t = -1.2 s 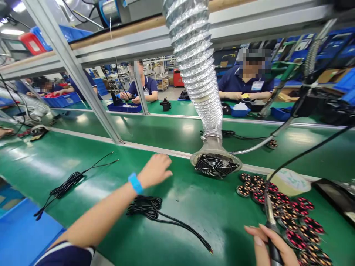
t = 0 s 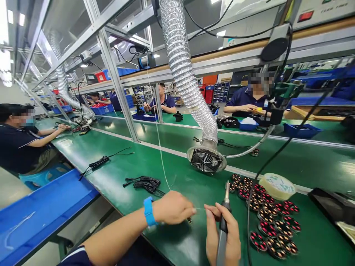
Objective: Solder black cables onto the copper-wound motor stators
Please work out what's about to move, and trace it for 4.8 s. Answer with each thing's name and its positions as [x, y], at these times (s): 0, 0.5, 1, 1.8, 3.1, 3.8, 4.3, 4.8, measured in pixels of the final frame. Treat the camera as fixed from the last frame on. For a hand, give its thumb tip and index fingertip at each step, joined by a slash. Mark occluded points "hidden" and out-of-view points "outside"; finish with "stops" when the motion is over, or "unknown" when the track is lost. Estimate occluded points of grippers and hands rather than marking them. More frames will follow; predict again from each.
soldering iron: [224, 225] [218, 230] [233, 225] [224, 197] [198, 210] [200, 207] [198, 209] [201, 209]
thin silver solder wire: [160, 144] [159, 135] [160, 142] [156, 149] stops
copper-wound motor stator: [231, 187] [231, 187] [231, 187] [220, 194] [192, 203] [192, 202] [190, 203] [192, 201]
left hand: [195, 213]/[185, 218] [184, 200]/[180, 209] [173, 201]/[176, 202] [179, 197]/[178, 203] [191, 202]/[182, 204] [191, 196]/[184, 200] [191, 197]/[185, 200] [188, 193]/[183, 198]
right hand: [209, 212]/[214, 204] [207, 213]/[208, 205] [223, 213]/[220, 201] [220, 193]/[217, 190] [192, 207]/[191, 195] [191, 207]/[192, 193] [191, 210]/[190, 194] [195, 210]/[193, 192]

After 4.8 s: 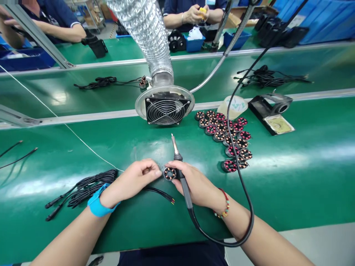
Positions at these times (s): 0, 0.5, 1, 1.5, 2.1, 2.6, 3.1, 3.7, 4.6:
soldering iron: [182, 176] [186, 171] [183, 169] [208, 171] [190, 167] [188, 170] [188, 172] [188, 178] [195, 176]
bundled black cable: [95, 181] [95, 181] [95, 181] [82, 185] [97, 179] [100, 178] [99, 176] [99, 177] [98, 174]
left hand: [161, 167]/[156, 174] [163, 172]/[163, 173] [156, 173]/[158, 175] [136, 159]/[136, 158] [155, 166]/[152, 166] [158, 169]/[154, 171] [161, 166]/[160, 177] [169, 175]/[166, 183] [162, 167]/[160, 172]
right hand: [175, 178]/[167, 164] [175, 176]/[171, 157] [183, 174]/[169, 160] [194, 168]/[185, 151] [169, 165]/[179, 147] [169, 168]/[179, 149] [167, 171]/[177, 153] [169, 176]/[174, 161] [183, 168]/[180, 152]

